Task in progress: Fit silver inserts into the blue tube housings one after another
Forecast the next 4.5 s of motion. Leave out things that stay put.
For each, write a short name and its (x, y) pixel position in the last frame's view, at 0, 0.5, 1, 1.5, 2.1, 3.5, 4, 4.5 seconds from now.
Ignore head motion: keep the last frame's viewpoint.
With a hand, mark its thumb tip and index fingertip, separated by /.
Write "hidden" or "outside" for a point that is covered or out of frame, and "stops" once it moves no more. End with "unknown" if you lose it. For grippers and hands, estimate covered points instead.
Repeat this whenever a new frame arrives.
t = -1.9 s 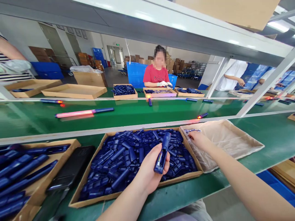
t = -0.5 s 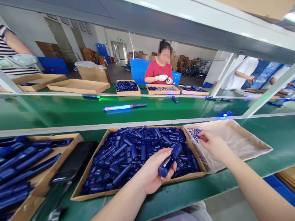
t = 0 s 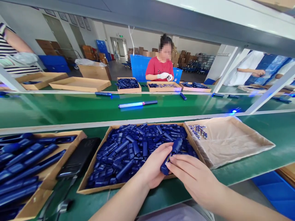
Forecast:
blue tube housing: (171, 156) (154, 139) (163, 141) (167, 146) (170, 148) (218, 105) stops
silver battery insert: (170, 159) (155, 144) (164, 147) hidden hidden hidden hidden hidden
blue battery cover: hidden hidden (176, 139) (168, 154) (167, 159) hidden hidden hidden
left hand: (174, 147)/(175, 145) (153, 133)/(155, 132) (162, 137)/(166, 136) (168, 141)/(171, 138) (174, 145)/(177, 145) outside/(16, 179) (19, 189)/(17, 183) unknown
right hand: (182, 172)/(168, 163) (172, 134)/(170, 131) (176, 134)/(174, 128) (173, 150)/(170, 144) (183, 146)/(183, 131) (212, 133)/(210, 132) unknown

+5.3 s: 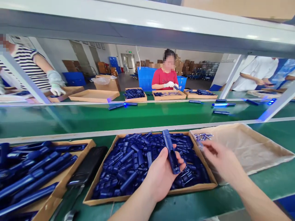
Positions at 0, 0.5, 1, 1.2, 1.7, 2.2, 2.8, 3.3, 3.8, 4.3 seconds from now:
blue tube housing: (171, 152) (169, 151) (165, 145) (170, 153) (175, 168) (175, 170) (176, 173) (172, 163) (176, 168) (178, 169)
silver battery insert: (201, 145) (173, 160) (172, 160) (171, 160) hidden hidden hidden hidden hidden hidden
silver battery insert: hidden hidden hidden hidden (185, 169) (176, 168) (179, 171) (172, 165) (174, 170) hidden
left hand: (167, 147)/(175, 146) (167, 148)/(173, 146) (166, 147)/(171, 146) (167, 147)/(175, 149) (177, 156)/(186, 156) (177, 156)/(186, 160) (180, 159)/(188, 160) (175, 154)/(182, 160) (177, 158)/(186, 157) (180, 157)/(184, 155)
right hand: (203, 148)/(200, 145) (179, 165)/(174, 160) (176, 176)/(168, 156) (208, 141)/(206, 136) (193, 164)/(188, 160) (186, 178)/(174, 169) (189, 177)/(179, 173) (205, 139)/(201, 139) (205, 141)/(203, 141) unknown

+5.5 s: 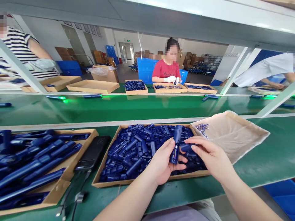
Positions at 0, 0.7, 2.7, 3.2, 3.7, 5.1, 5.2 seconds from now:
blue tube housing: (176, 144) (178, 144) (153, 112) stops
blue tube housing: hidden hidden hidden (44, 184) (86, 141) (166, 138) (165, 139)
cloth-lined cardboard tray: (229, 135) (229, 135) hidden hidden (244, 146) stops
blue battery cover: (186, 147) (179, 156) hidden hidden hidden hidden hidden
left hand: (176, 140)/(179, 141) (174, 139)/(183, 142) (149, 168)/(156, 161) (33, 191)/(55, 178) (89, 146)/(88, 139) (164, 136)/(169, 131) (163, 136)/(168, 131)
right hand: (191, 147)/(185, 142) (187, 150)/(179, 143) unknown

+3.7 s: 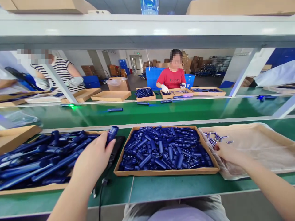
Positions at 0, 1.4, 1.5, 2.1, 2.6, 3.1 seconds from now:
blue tube housing: (110, 138) (171, 137) (171, 137) (174, 142) (184, 155) (180, 148)
silver battery insert: hidden hidden hidden (223, 137) (189, 156) (178, 148)
left hand: (113, 141)/(112, 136) (169, 135)/(174, 131) (168, 135)/(173, 131) (173, 136)/(180, 138) (186, 144)/(192, 145) (181, 143)/(188, 144)

